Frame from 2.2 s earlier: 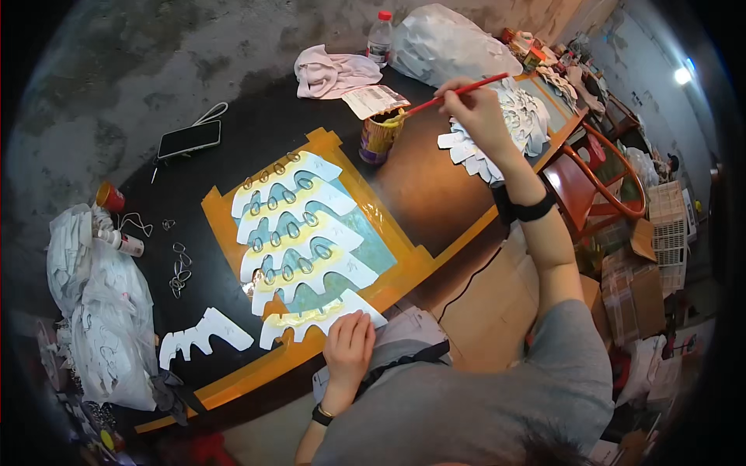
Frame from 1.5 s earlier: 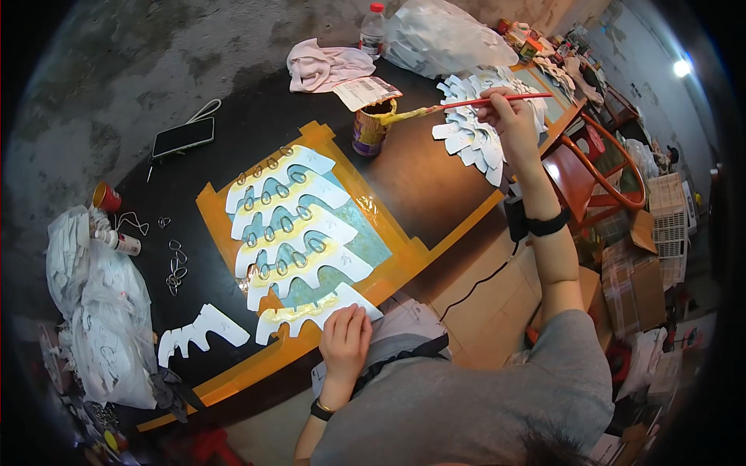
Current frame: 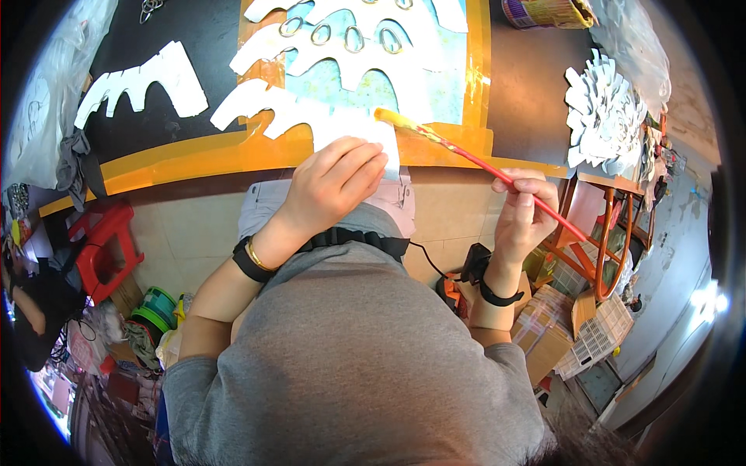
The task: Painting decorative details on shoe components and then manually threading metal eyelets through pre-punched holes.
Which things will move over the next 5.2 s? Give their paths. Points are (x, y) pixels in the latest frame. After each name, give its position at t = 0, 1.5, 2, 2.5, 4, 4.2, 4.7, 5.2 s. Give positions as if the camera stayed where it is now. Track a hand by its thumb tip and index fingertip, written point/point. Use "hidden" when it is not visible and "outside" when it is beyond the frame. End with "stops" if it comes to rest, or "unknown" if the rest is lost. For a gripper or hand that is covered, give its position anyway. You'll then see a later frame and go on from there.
red-handled glue brush: (484, 165) (478, 185) (479, 187) (484, 193) (488, 188) (484, 192) (470, 177) (443, 174)
right hand: (524, 189)/(520, 184) (505, 215)/(505, 216) (505, 216)/(505, 218) (505, 218)/(507, 220) (515, 212)/(515, 212) (512, 212)/(510, 214) (501, 197)/(497, 197) (481, 199)/(479, 198)

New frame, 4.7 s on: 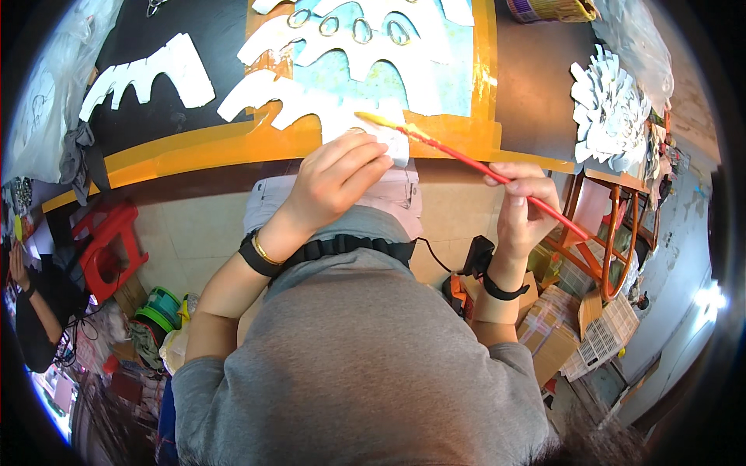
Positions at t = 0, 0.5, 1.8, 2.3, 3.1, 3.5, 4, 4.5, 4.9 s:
red-handled glue brush: (480, 168) (453, 164) (472, 166) (473, 171) (467, 170) (486, 178) (493, 167) (492, 171) (493, 176)
left hand: (378, 172)/(381, 161) (334, 150)/(337, 137) (330, 154)/(335, 145) stops
right hand: (512, 187)/(508, 188) (492, 188)/(490, 188) (513, 189)/(506, 187) (522, 203)/(516, 203) (508, 192)/(502, 194) (527, 203)/(521, 203) (530, 198)/(524, 197) (530, 203)/(525, 203) (535, 214)/(530, 209)

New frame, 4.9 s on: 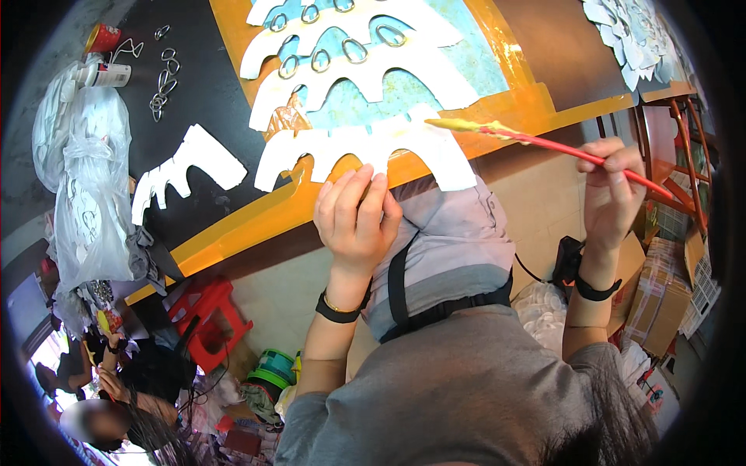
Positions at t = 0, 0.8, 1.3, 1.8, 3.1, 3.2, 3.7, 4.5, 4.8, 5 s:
red-handled glue brush: (557, 147) (496, 156) (482, 159) (502, 133) (423, 163) (438, 143) (522, 29) (514, 22) stops
metal D-ring: (168, 54) (168, 54) (168, 54) (168, 54) (168, 54) (168, 54) (168, 54) (163, 48) (195, 36) (337, 72)
left hand: (377, 190)/(379, 177) (339, 208)/(333, 194) (343, 197)/(334, 175) (344, 196)/(334, 176) (317, 187)/(300, 170) (315, 189)/(300, 172) (250, 210)/(241, 197) (169, 57)/(165, 50) (192, 41)/(190, 34) (323, 65)/(321, 53)
right hand: (616, 171)/(608, 168) (573, 178)/(568, 176) (533, 172)/(528, 176) (595, 158)/(586, 158) (461, 175)/(440, 178) (492, 161)/(487, 159) (584, 75)/(574, 59) (574, 64)/(564, 50) (579, 69)/(574, 57) (580, 73)/(575, 60)

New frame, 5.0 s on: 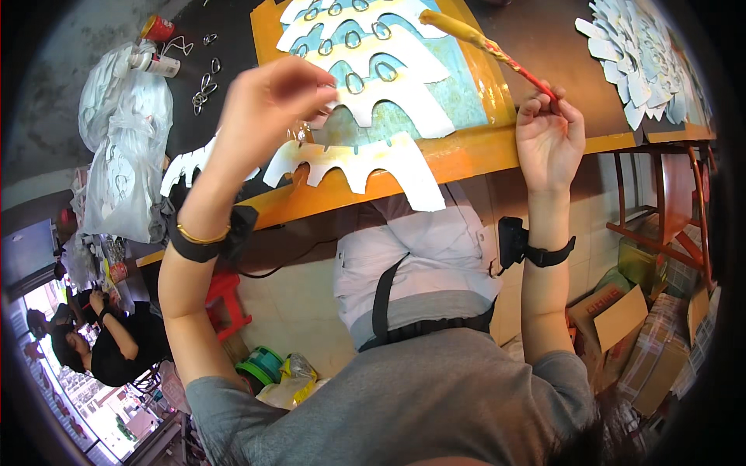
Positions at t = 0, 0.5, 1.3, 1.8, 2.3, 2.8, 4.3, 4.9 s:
red-handled glue brush: (501, 57) (496, 54) (493, 54) (495, 58) (509, 69) (517, 67) (508, 59) (509, 59)
metal D-ring: (333, 98) (386, 138) (386, 139) (387, 142) (387, 135) stops
metal D-ring: (216, 65) (216, 65) (216, 65) (216, 65) (216, 65) (230, 62) (352, 146) (354, 143)
left hand: (324, 91)/(325, 82) (384, 124)/(379, 122) (387, 128)/(378, 120) (385, 132)/(380, 124) (316, 93)/(322, 82) (221, 59)/(216, 58) (356, 134)/(352, 131) (325, 126)/(323, 117)

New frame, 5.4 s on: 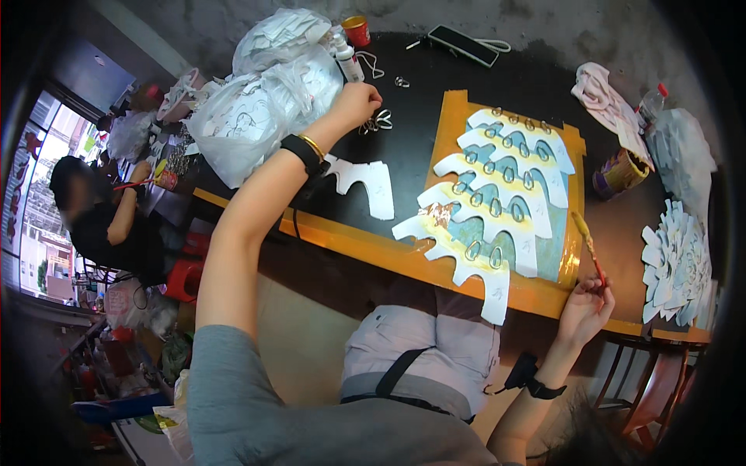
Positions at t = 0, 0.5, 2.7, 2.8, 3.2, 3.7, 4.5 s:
red-handled glue brush: (592, 254) (600, 253) (589, 241) (589, 240) (591, 251) (582, 252) (590, 238)
metal D-ring: hidden (413, 91) hidden hidden (455, 238) stops
metal D-ring: hidden hidden (410, 93) (410, 93) (410, 93) (404, 93) (432, 223)
left hand: (377, 103)/(378, 101) (398, 95)/(397, 97) (448, 241)/(452, 229) (448, 241)/(453, 230) (451, 241)/(452, 228) (403, 91)/(404, 88) (435, 220)/(429, 214)

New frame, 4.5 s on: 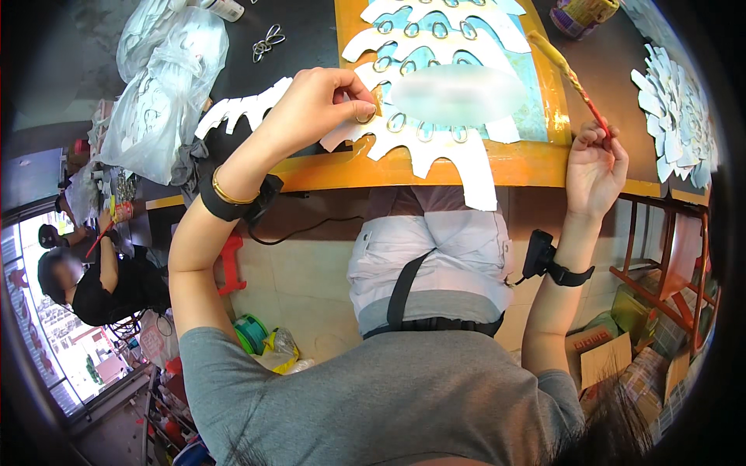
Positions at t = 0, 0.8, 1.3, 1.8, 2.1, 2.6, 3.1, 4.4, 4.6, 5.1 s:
red-handled glue brush: (576, 84) (577, 83) (574, 86) (581, 91) (678, 107) hidden hidden hidden hidden hidden
left hand: (370, 109)/(362, 105) (370, 114)/(369, 103) (370, 122)/(376, 106) (359, 104)/(368, 86) (328, 133)/(332, 115) (298, 151)/(298, 135) (293, 156)/(294, 144) (339, 125)/(323, 125) (340, 122)/(325, 123) (337, 115)/(323, 120)
right hand: (618, 146)/(615, 134) (618, 145)/(615, 133) (617, 148)/(614, 135) (616, 143)/(614, 135) (690, 167)/(691, 155) unknown

